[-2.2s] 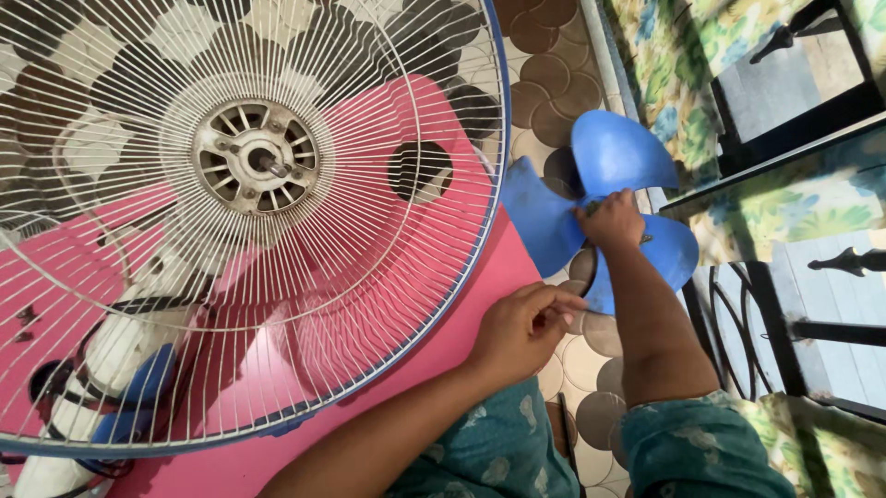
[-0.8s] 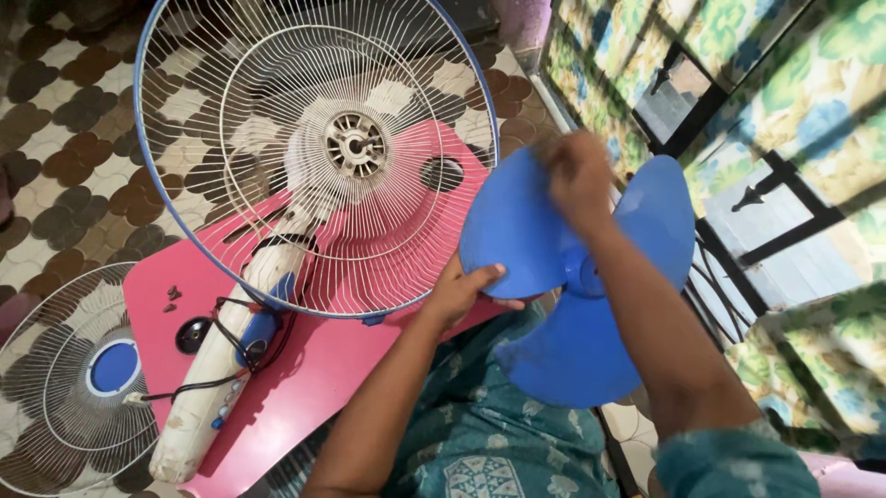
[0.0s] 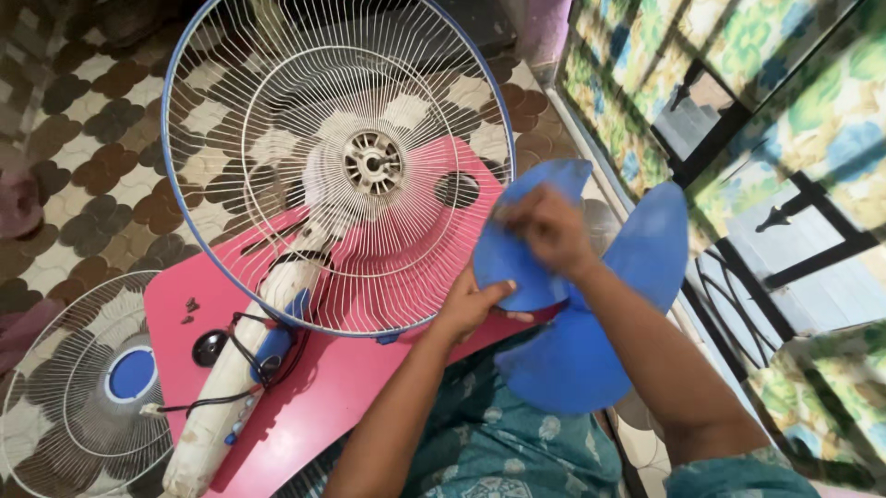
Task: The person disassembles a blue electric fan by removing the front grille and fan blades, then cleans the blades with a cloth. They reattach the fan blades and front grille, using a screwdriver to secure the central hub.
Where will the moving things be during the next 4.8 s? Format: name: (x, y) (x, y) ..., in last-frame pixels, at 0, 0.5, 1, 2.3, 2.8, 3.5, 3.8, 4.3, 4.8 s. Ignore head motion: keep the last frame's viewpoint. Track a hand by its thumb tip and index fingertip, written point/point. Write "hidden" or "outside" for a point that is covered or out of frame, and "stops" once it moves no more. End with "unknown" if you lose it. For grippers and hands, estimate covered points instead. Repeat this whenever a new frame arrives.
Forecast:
blue three-blade fan propeller: (581, 277) (577, 274) (563, 239) (538, 225) (562, 184) (516, 245) (507, 247) (505, 241) (507, 239)
small dark green cloth: (504, 216) (505, 188) (475, 252) (571, 272) (665, 203) (597, 167) (537, 222) (591, 203) (600, 250)
left hand: (510, 287)/(505, 250) (507, 284)/(495, 239) (476, 251)/(479, 234) (436, 235)/(437, 220) (467, 238)/(381, 214) (514, 254)/(489, 253) (510, 255)/(477, 253) (508, 247)/(478, 247) (512, 244)/(480, 244)
right hand: (524, 214)/(514, 219) (518, 203)/(508, 195) (513, 254)/(503, 247) (569, 288)/(557, 278) (658, 212)/(654, 192) (592, 185)/(586, 174) (552, 215)/(554, 213) (588, 207)/(587, 206) (607, 268)/(590, 257)

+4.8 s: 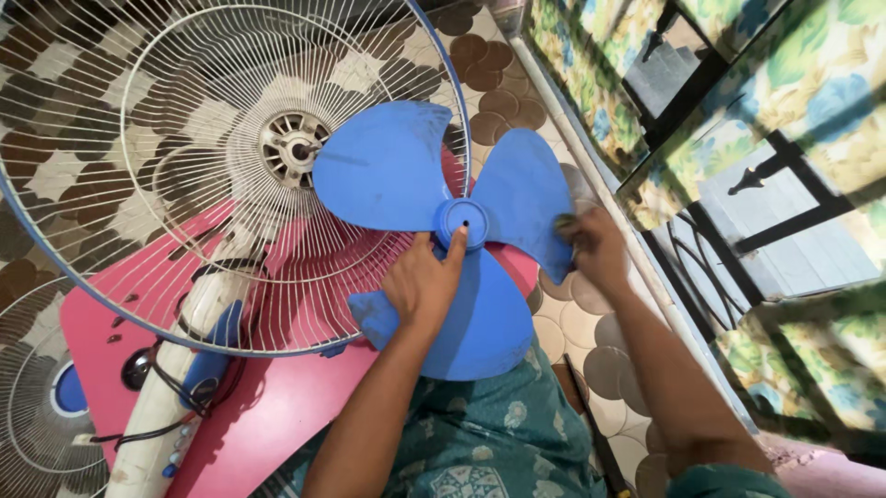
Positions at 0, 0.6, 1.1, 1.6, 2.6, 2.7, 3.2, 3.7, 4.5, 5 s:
blue three-blade fan propeller: (461, 224) (497, 240) (512, 259) (510, 258) (253, 158) (188, 183) (216, 246) (249, 244) (305, 274) (460, 248)
small dark green cloth: (566, 227) (559, 205) (451, 177) (488, 162) (518, 142) (459, 152) (405, 211) (330, 165) (320, 111) (527, 70)
left hand: (465, 230)/(433, 229) (493, 247)/(460, 248) (521, 281)/(481, 269) (513, 266)/(477, 250) (209, 232)/(192, 190) (180, 286)/(87, 267) (205, 272)/(270, 248) (277, 272)/(232, 235) (324, 313)/(301, 253) (460, 289)/(465, 257)
right hand: (573, 246)/(555, 235) (562, 210)/(552, 199) (476, 182)/(455, 173) (532, 167)/(512, 160) (560, 196)/(555, 163) (505, 204)/(504, 175) (420, 234)/(413, 223) (344, 165)/(321, 145) (336, 99)/(305, 87) (543, 58)/(538, 54)

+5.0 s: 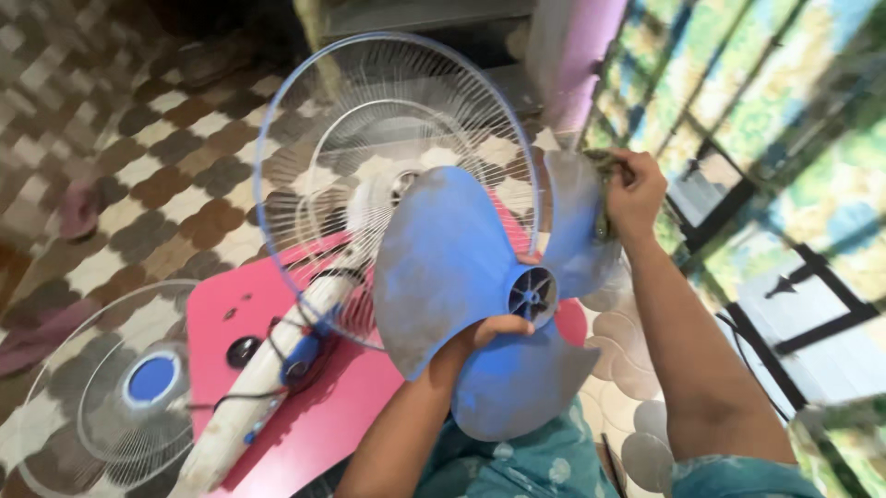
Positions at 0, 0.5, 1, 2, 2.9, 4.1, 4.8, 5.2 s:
blue three-blade fan propeller: (529, 295) (548, 288) (532, 268) (535, 250) (544, 218) (564, 226) (571, 224) (545, 199)
small dark green cloth: (604, 169) (656, 186) (633, 251) (672, 234) (611, 257) (646, 262) (698, 282) (679, 312)
left hand: (525, 329)/(531, 304) (549, 320)/(568, 299) (531, 299)/(552, 276) (539, 280)/(564, 258) (568, 223)/(540, 194) (581, 242)/(558, 196) (590, 248)/(570, 199) (569, 216)/(527, 177)
right hand: (617, 162)/(614, 159) (663, 190)/(659, 177) (641, 254)/(628, 239) (681, 240)/(681, 221) (622, 288)/(613, 258) (654, 271)/(634, 256) (694, 286)/(686, 262) (688, 305)/(677, 277)

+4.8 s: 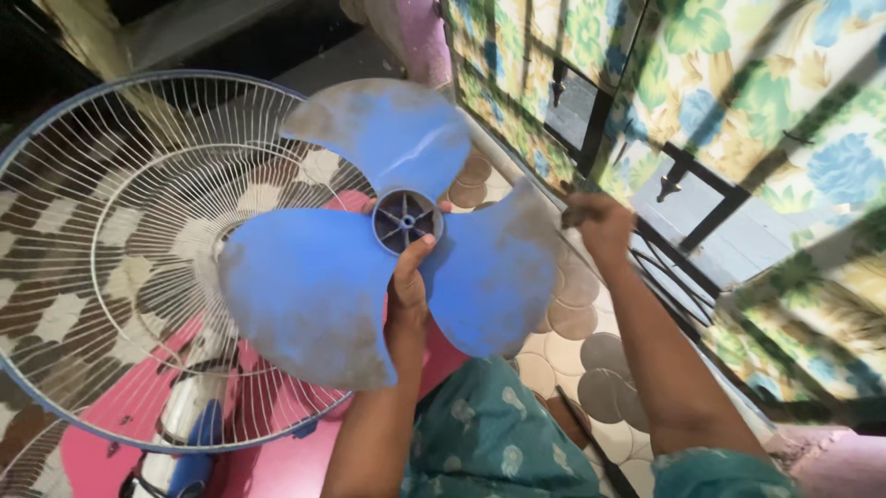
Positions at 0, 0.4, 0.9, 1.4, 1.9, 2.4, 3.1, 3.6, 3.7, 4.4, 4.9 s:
blue three-blade fan propeller: (407, 223) (372, 206) (384, 207) (403, 213) (408, 221) (393, 218) (393, 235) (396, 227) (395, 235) (400, 221) (381, 211)
small dark green cloth: (574, 212) (563, 252) (472, 253) (479, 310) (455, 333) (574, 264) (473, 286) (480, 251) (528, 231) (458, 302) (556, 276)
left hand: (435, 240)/(397, 196) (402, 215)/(344, 188) (415, 212)/(413, 189) (440, 232)/(443, 212) (425, 254)/(442, 216) (407, 259)/(429, 212) (404, 276)/(429, 226) (404, 277)/(432, 225) (404, 278)/(431, 226) (415, 254)/(433, 218) (393, 259)/(417, 212)
right hand: (573, 217)/(557, 196) (569, 242)/(549, 219) (462, 291)/(450, 261) (493, 306)/(481, 284) (473, 345)/(460, 326) (583, 270)/(569, 240) (501, 277)/(470, 270) (513, 251)/(484, 241) (529, 237)/(507, 219) (467, 347)/(446, 331) (559, 281)/(539, 263)

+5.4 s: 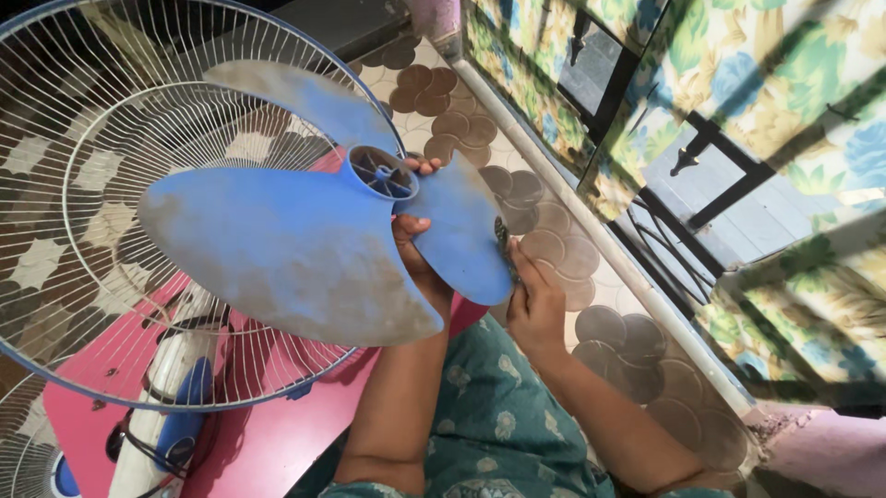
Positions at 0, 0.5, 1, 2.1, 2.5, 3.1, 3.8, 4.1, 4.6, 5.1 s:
blue three-blade fan propeller: (381, 177) (411, 188) (376, 206) (408, 262) (416, 226) (410, 222) (419, 197) (405, 189) (401, 186) (388, 161)
small dark green cloth: (504, 239) (519, 286) (552, 252) (522, 256) (553, 186) (533, 212) (493, 214) (568, 189) (455, 229) (594, 210)
left hand: (424, 227)/(415, 169) (442, 210)/(429, 177) (399, 232)/(405, 189) (338, 281)/(387, 229) (411, 229)/(456, 214) (438, 247)/(407, 199) (450, 218)/(404, 178) (443, 203)/(398, 163) (410, 192)/(418, 168) (415, 162)/(375, 130)
right hand: (527, 286)/(514, 244) (535, 302)/(539, 269) (564, 242)/(569, 228) (512, 254)/(501, 235) (551, 182)/(553, 181) (527, 218)/(520, 208) (515, 228)/(522, 219) (555, 201)/(556, 196) (474, 289)/(467, 246) (600, 246)/(602, 201)

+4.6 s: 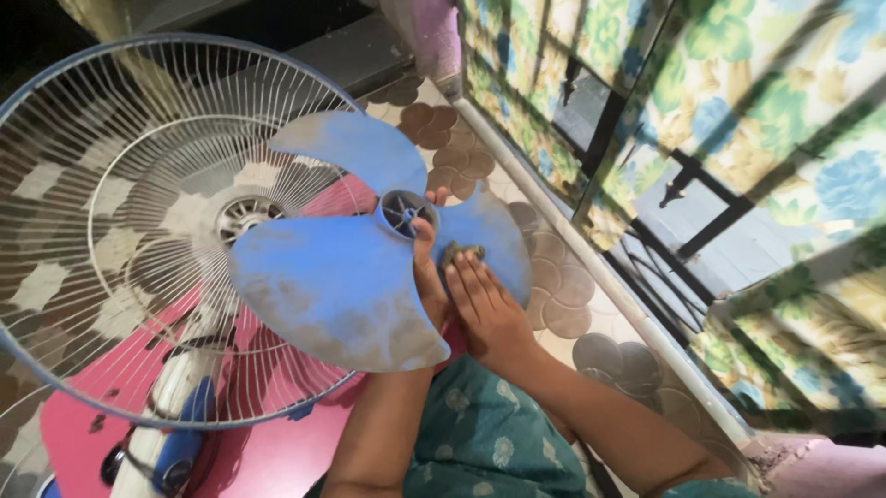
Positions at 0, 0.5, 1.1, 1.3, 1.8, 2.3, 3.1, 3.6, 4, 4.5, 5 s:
blue three-blade fan propeller: (407, 216) (397, 192) (389, 205) (389, 208) (408, 215) (407, 221) (403, 230) (405, 223) (394, 229) (398, 224) (422, 199)
small dark green cloth: (457, 257) (588, 242) (516, 219) (550, 242) (436, 269) (450, 294) (471, 319) (484, 255) (487, 220) (515, 306) (550, 303)
left hand: (415, 222)/(422, 199) (423, 193)/(386, 164) (398, 215)/(401, 185) (401, 222)/(405, 195) (413, 224)/(420, 199) (415, 216)/(411, 202) (404, 243)/(420, 210) (416, 241)/(386, 195) (399, 250)/(389, 205) (409, 250)/(384, 205) (378, 237)/(360, 196)
right hand: (474, 316)/(468, 274) (595, 277)/(596, 234) (524, 234)/(520, 218) (544, 228)/(555, 205) (454, 281)/(438, 263) (462, 333)/(438, 301) (490, 325)/(465, 324) (521, 265)/(514, 264) (519, 217)/(502, 210) (516, 262)/(504, 279) (531, 285)/(519, 277)

